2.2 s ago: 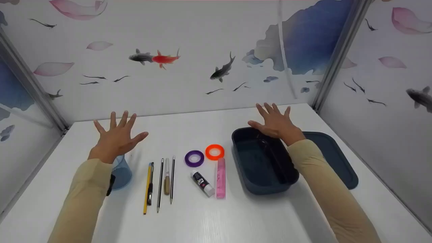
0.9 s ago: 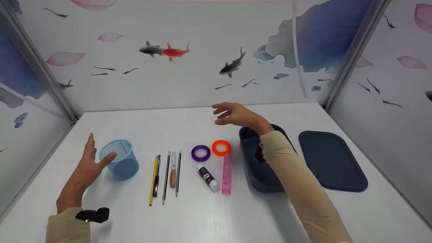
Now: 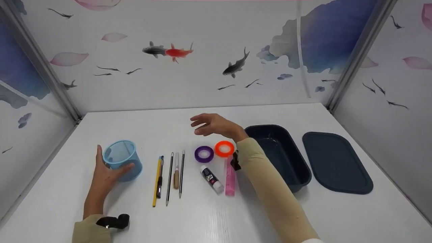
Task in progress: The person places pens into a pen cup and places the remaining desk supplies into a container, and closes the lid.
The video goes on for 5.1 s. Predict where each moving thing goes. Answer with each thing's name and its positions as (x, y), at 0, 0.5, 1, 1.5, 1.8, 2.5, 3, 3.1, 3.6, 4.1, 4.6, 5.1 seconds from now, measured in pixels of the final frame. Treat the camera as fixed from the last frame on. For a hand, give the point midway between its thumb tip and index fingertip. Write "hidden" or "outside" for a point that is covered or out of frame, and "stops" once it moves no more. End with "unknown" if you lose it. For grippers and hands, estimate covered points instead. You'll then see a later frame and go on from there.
black striped pencil: (182, 174) (182, 174) (182, 174) (182, 174) (182, 174) (182, 174) (178, 174) (178, 175) (174, 174) (176, 166) (170, 151) (153, 135)
right hand: (196, 127) (184, 133) (177, 133) (176, 141) (179, 145) (185, 149) (186, 152) (186, 152) (186, 149) (187, 136) (182, 121) (172, 105)

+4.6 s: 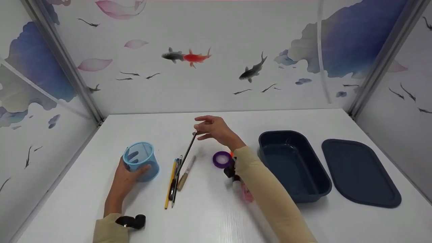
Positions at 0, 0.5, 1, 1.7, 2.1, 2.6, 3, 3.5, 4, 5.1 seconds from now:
black striped pencil: (186, 155) (170, 139) (160, 134) (151, 146) (152, 149) stops
right hand: (198, 125) (190, 110) (181, 106) (167, 121) (168, 124) (166, 130) (177, 136) (188, 143) (192, 153) (195, 160)

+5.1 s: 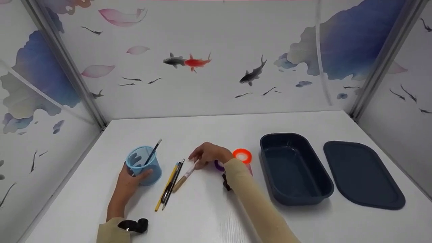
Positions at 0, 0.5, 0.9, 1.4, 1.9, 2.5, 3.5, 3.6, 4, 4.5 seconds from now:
white pen with brown cap: (186, 175) (184, 166) (185, 156) (168, 141) (153, 143) (152, 155) stops
right hand: (197, 164) (196, 149) (190, 135) (176, 119) (165, 126) (162, 142) (181, 149) (182, 151) (183, 156) (186, 159)

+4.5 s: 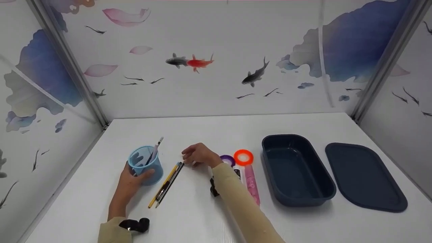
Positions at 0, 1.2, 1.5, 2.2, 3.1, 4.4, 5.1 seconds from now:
black striped pencil: (171, 184) (167, 186) (172, 194) (176, 202) (176, 201) (173, 158) (161, 142)
right hand: (187, 159) (188, 163) (187, 168) (199, 182) (204, 186) (189, 128) (181, 117)

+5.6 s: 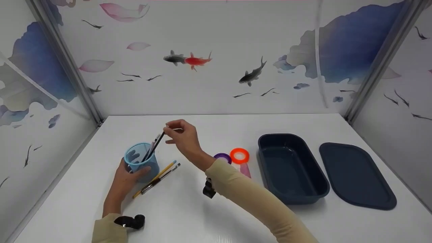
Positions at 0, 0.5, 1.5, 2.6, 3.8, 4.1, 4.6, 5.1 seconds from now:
clear pen with black cap: (161, 179) (161, 179) (161, 179) (160, 179) (162, 174) (159, 171) (174, 160) (166, 145)
right hand: (169, 128) (167, 136) (182, 146) (180, 162) (181, 156) (176, 149) (186, 132) (188, 123)

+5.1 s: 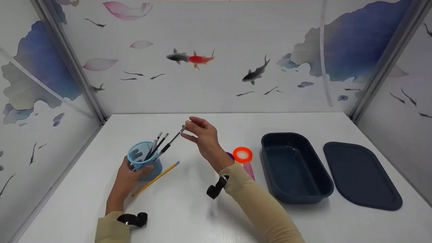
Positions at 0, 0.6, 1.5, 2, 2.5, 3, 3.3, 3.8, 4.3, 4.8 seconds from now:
clear pen with black cap: (169, 144) (159, 146) (151, 151) stops
right hand: (191, 122) (182, 129) (178, 140) (182, 147) (181, 154) (180, 160) (180, 163) (180, 165) (181, 166) (183, 170)

